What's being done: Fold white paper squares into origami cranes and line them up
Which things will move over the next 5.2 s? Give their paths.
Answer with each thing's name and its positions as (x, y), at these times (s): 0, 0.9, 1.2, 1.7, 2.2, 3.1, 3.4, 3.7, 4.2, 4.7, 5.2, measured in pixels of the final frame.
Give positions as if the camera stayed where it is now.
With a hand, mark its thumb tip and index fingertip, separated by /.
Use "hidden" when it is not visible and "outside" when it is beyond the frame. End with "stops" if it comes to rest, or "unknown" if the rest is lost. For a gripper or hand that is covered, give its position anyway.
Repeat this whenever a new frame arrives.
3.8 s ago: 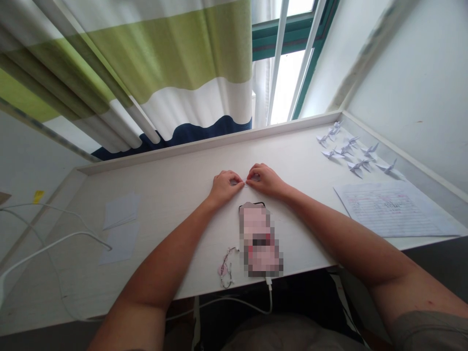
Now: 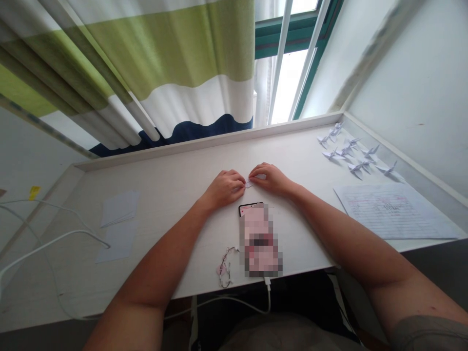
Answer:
left hand: (244, 188)/(245, 194) (244, 187)/(243, 194) (245, 188)/(244, 194) (245, 189)/(246, 194) (243, 189)/(245, 195) (242, 187)/(246, 187) (241, 185)/(244, 186) (242, 186)/(246, 186) (246, 185)/(245, 186) (245, 179)/(246, 183) (244, 179)/(245, 181)
right hand: (250, 179)/(248, 182) (252, 178)/(248, 181) (250, 176)/(247, 179) (252, 181)/(247, 184) (258, 173)/(252, 175) (254, 178)/(246, 184) (252, 179)/(247, 187) (253, 184)/(246, 186) (249, 182)/(245, 185) stops

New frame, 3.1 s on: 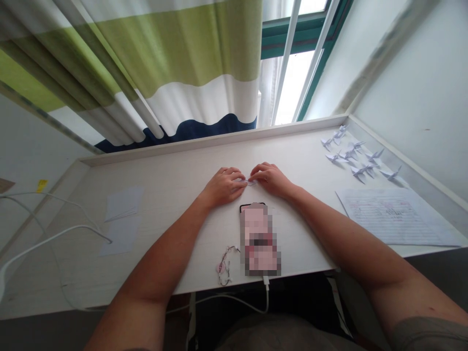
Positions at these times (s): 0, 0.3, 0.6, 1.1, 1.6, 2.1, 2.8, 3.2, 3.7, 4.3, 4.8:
left hand: (244, 187)/(247, 187) (243, 185)/(246, 186) (244, 185)/(247, 186) (247, 185)/(247, 186) (247, 179)/(248, 182) (246, 178)/(247, 181) stops
right hand: (256, 178)/(247, 184) (254, 180)/(249, 187) (255, 184)/(248, 186) (251, 182)/(247, 185) (249, 178)/(248, 183) (252, 179)/(253, 182) (250, 177)/(253, 178) (250, 176)/(252, 175) (251, 176)/(248, 174) (250, 177)/(244, 177) (250, 178)/(248, 182)

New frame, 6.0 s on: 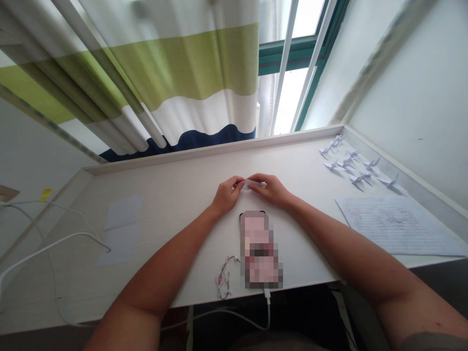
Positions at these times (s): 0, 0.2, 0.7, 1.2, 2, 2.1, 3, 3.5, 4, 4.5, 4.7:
left hand: (244, 182)/(247, 183) (246, 184)/(247, 183) (246, 183)/(248, 183) (250, 184)/(242, 175) (246, 189)/(246, 186) (245, 190)/(247, 185) (248, 191)/(249, 195) (246, 188)/(246, 192) (246, 189)/(250, 188) stops
right hand: (248, 186)/(245, 184) (248, 182)/(249, 181) (252, 180)/(254, 166) (248, 180)/(251, 178) (250, 187)/(250, 186) (251, 187)/(250, 189) (251, 193)/(250, 196) (251, 189)/(253, 192) (251, 189)/(253, 187) stops

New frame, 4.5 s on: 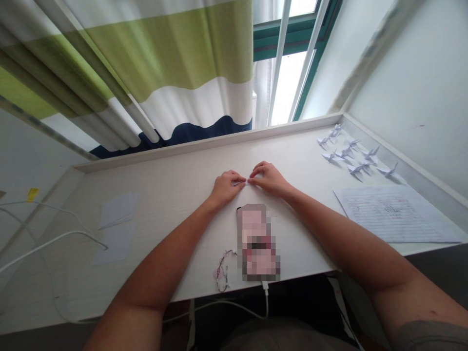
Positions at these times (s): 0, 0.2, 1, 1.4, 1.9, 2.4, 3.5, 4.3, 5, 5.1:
partly folded white paper crane: (246, 181) (246, 182) (246, 183) (247, 182) (246, 180) (243, 177) (244, 174) (245, 171) (249, 172) (249, 172)
left hand: (243, 183)/(247, 182) (243, 183)/(246, 182) (244, 186)/(246, 189) (243, 188)/(246, 191) (242, 182)/(246, 183) (234, 177)/(236, 175) (245, 177)/(241, 174) (244, 173)/(242, 173) (251, 181)/(248, 172) (250, 181)/(247, 173)
right hand: (247, 180)/(249, 181) (247, 181)/(249, 181) (247, 181)/(248, 180) (252, 179)/(250, 179) (250, 179)/(248, 180) (246, 178)/(246, 178) (244, 175)/(245, 171) (241, 174)/(248, 179) (245, 171)/(250, 173) (246, 172)/(250, 173)

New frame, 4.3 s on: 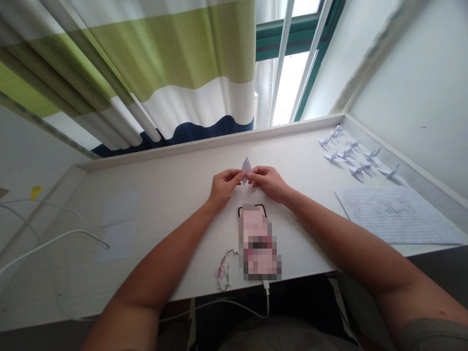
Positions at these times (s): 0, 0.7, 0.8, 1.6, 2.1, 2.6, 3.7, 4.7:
partly folded white paper crane: (246, 171) (251, 172) (250, 172) (251, 175) (251, 176) (248, 178) (251, 177) (250, 181)
left hand: (246, 173)/(243, 173) (252, 181)/(250, 173) (252, 181)/(249, 173) (249, 180)/(250, 178) (252, 178)/(248, 178) stops
right hand: (243, 174)/(250, 179) (247, 171)/(252, 173) (248, 172)/(252, 173) (245, 175)/(248, 171) (246, 176)/(249, 171) (244, 176)/(246, 173) (246, 175)/(253, 167) (249, 175)/(252, 173)

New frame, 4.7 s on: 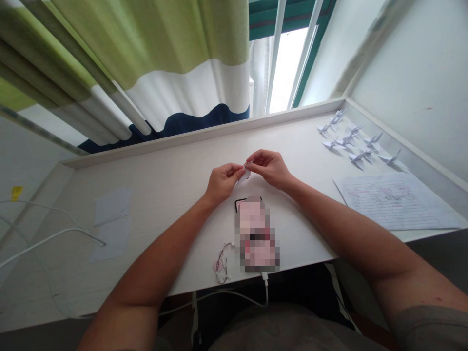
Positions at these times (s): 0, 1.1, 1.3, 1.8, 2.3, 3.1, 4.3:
left hand: (249, 170)/(246, 171) (250, 171)/(247, 172) (250, 170)/(246, 172) (249, 170)/(246, 172) (244, 171)/(243, 171) (239, 161)/(240, 164) (242, 165)/(241, 169)

